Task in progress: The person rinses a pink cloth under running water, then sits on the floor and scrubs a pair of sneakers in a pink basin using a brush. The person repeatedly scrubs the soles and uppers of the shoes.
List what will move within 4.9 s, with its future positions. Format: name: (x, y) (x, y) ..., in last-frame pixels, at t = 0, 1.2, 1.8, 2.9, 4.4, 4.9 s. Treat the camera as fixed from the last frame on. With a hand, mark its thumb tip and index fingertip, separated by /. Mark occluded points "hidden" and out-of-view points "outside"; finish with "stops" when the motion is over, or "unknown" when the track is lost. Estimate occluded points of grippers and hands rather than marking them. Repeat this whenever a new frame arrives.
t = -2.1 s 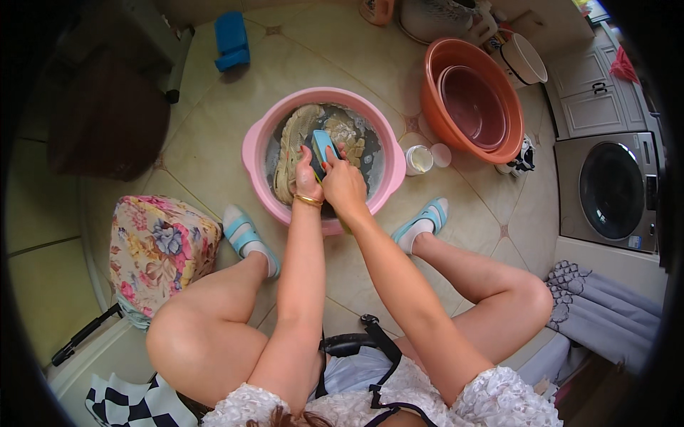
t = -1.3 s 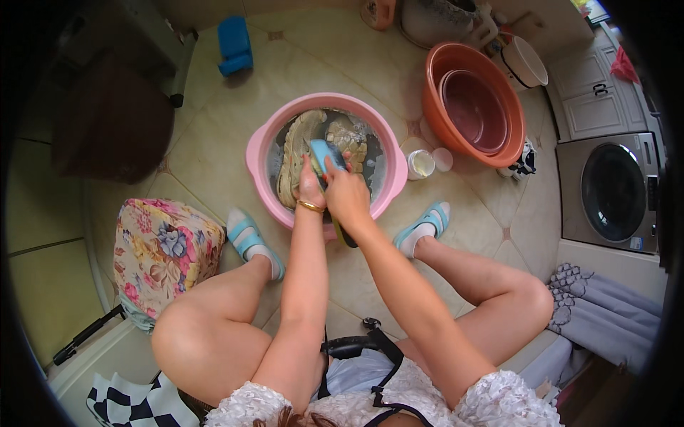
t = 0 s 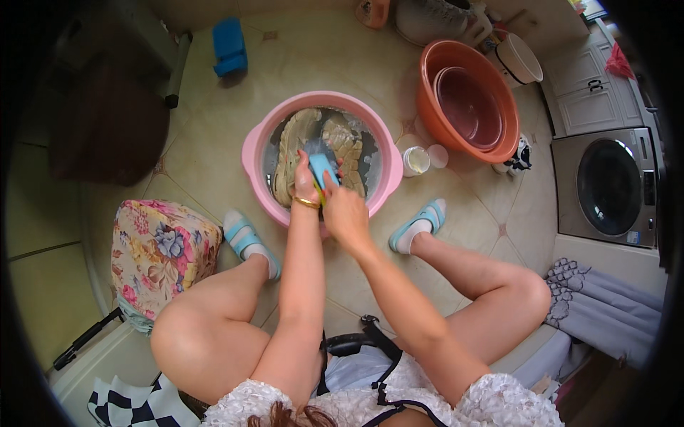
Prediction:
light blue scrub brush: (324, 173) (335, 152) (325, 176) (334, 155) (321, 145) (322, 171)
dark insole with yellow-green edge: (322, 191) (332, 190) (331, 175) (325, 179) (328, 166) (322, 169)
left hand: (299, 150)/(329, 145) (307, 142)/(346, 142) (300, 139)/(344, 139) (313, 139)/(341, 140) (303, 136)/(340, 138) (291, 133)/(331, 133)
right hand: (327, 191)/(327, 176) (334, 173)/(333, 158) (330, 192)/(328, 173) (336, 173)/(338, 158) (323, 160)/(324, 145) (324, 195)/(324, 175)

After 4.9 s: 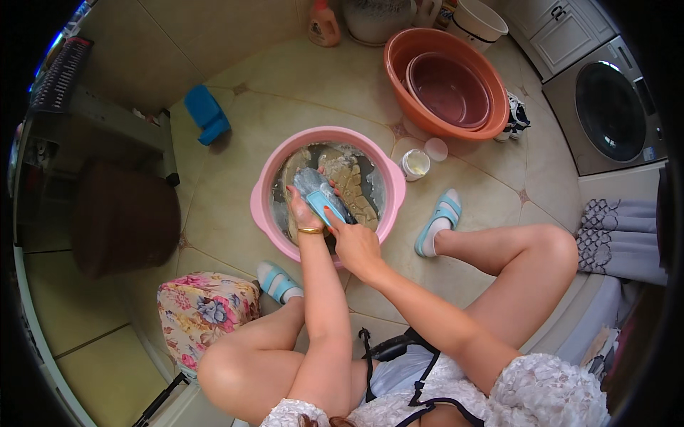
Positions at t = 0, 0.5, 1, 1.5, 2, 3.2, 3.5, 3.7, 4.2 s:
light blue scrub brush: (325, 209) (369, 190) (351, 170) (356, 171) (337, 205) (346, 211) (348, 214) (328, 188) (340, 208)
dark insole with yellow-green edge: (326, 205) (306, 198) (299, 218) (333, 224) (337, 208) (347, 209) (348, 211) (347, 225) (339, 212)
left hand: (286, 183)/(323, 168) (247, 192)/(271, 167) (237, 223)/(281, 198) (321, 209)/(347, 195) (319, 196)/(343, 182) (322, 193)/(351, 189) (324, 193)/(335, 181) (313, 198)/(324, 189) (321, 195)/(315, 187)
right hand: (335, 231)/(328, 212) (357, 206)/(380, 183) (341, 184)/(338, 176) (362, 185)/(365, 169) (347, 227)/(344, 206) (350, 231)/(349, 213) (353, 227)/(350, 210) (333, 201)/(334, 184) (348, 230)/(344, 212)

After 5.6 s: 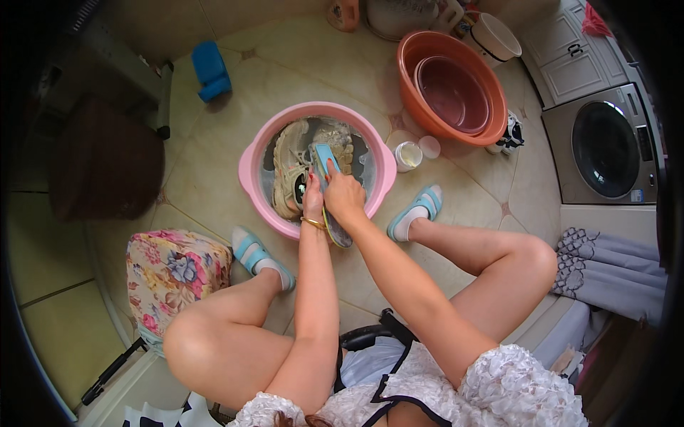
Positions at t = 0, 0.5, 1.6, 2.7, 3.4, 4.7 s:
light blue scrub brush: (326, 163) (333, 186) (332, 168) (333, 193) (334, 170) (338, 152)
dark insole with yellow-green edge: (328, 203) (328, 188) (333, 201) (330, 187) (330, 194) (336, 191)
left hand: (308, 172)/(309, 161) (317, 172)/(317, 161) (313, 172)/(336, 167) (311, 171)/(335, 168) (315, 173)/(328, 167) (318, 168)/(334, 162)
right hand: (328, 180)/(332, 164) (338, 207)/(336, 191) (338, 188)/(335, 172) (340, 218)/(337, 199) (339, 191)/(337, 176) (346, 168)/(343, 155)

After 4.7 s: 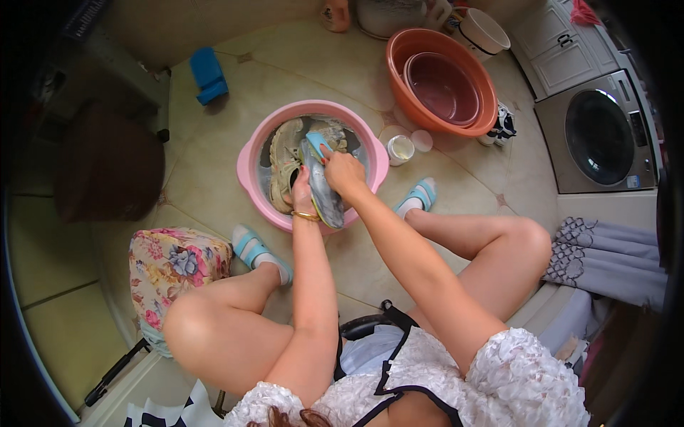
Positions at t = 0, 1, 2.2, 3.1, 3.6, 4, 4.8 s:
light blue scrub brush: (320, 147) (332, 159) (333, 132) (323, 185) (325, 159) (323, 172) (319, 160)
dark insole with yellow-green edge: (322, 186) (301, 168) (330, 200) (326, 186) (328, 192) (320, 192) (327, 203)
left hand: (302, 165)/(317, 158) (281, 160)/(292, 147) (322, 187)/(335, 171) (306, 172)/(330, 168) (300, 170)/(316, 163) (300, 162)/(322, 155) (301, 167)/(323, 158)
right hand: (329, 162)/(325, 150) (334, 175)/(343, 152) (338, 152)/(344, 133) (327, 199)/(326, 188) (320, 176)/(319, 163) (330, 197)/(329, 175) (326, 180)/(325, 163)

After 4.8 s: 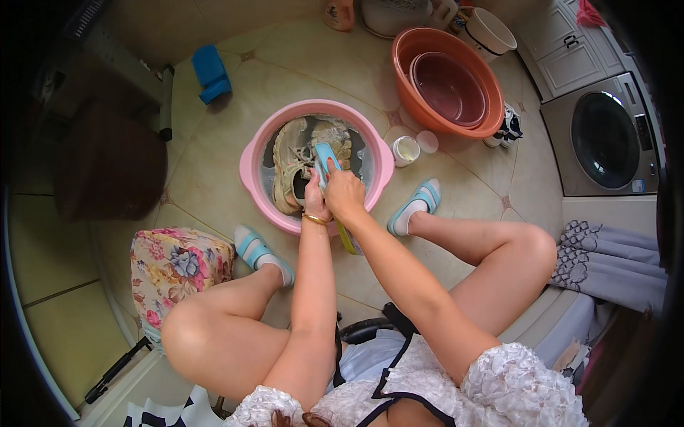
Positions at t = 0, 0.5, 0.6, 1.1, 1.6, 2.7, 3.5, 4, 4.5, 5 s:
light blue scrub brush: (327, 161) (329, 185) (329, 197) (329, 168) (322, 175) (327, 161) (324, 171) (320, 196) (324, 167) (324, 153)
dark insole with yellow-green edge: (335, 205) (325, 206) (320, 204) (325, 194) (324, 197) (332, 199) (322, 192) (319, 191) (332, 186) (334, 197)
left hand: (309, 168)/(332, 160) (296, 167)/(325, 161) (289, 166)/(320, 160) (298, 167)/(326, 160) (304, 165)/(334, 159) (300, 163)/(327, 155) (289, 164)/(321, 157) (288, 163)/(322, 156) (301, 161)/(332, 153) (299, 162)/(322, 153)
right hand: (333, 182)/(333, 164) (337, 203)/(334, 188) (337, 217)/(334, 203) (332, 190)/(331, 173) (331, 195)/(328, 179) (334, 182)/(331, 166) (333, 191)/(331, 174) (329, 213)/(323, 196) (329, 195)/(326, 176) (333, 171)/(335, 155)

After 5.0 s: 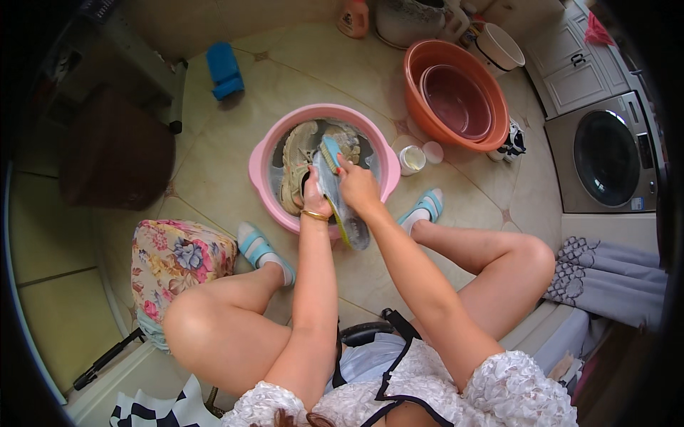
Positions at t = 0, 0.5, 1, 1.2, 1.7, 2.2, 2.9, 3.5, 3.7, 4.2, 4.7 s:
light blue scrub brush: (333, 155) (355, 168) (352, 169) (347, 167) (367, 171) (372, 171) (372, 173) (375, 172) (372, 171) (376, 171) (383, 169)
dark insole with yellow-green edge: (340, 200) (330, 171) (298, 163) (292, 161) (298, 155) (311, 162) stops
beige sneaker: (347, 154) (347, 154) (347, 154) (347, 154) (351, 179) (350, 183) (354, 181) (361, 184) (357, 186) (362, 185) (364, 186)
left hand: (307, 162)/(331, 155) (334, 175)/(335, 171) (297, 173)/(281, 168) (289, 173)/(274, 171) (291, 173)/(281, 166) (330, 204)/(332, 198) (336, 206)/(342, 197) (349, 209)/(353, 206) (345, 209)/(349, 205) (350, 209)/(348, 207) (337, 200)/(329, 208)
right hand: (341, 173)/(344, 158) (340, 191)/(355, 168) (337, 202)/(370, 165) (329, 205)/(364, 167) (356, 190)/(368, 186) (370, 180)/(368, 189) (364, 191)/(359, 196) (369, 193)/(367, 199) (367, 193)/(365, 199) (373, 190)/(367, 196) (378, 187)/(373, 193)

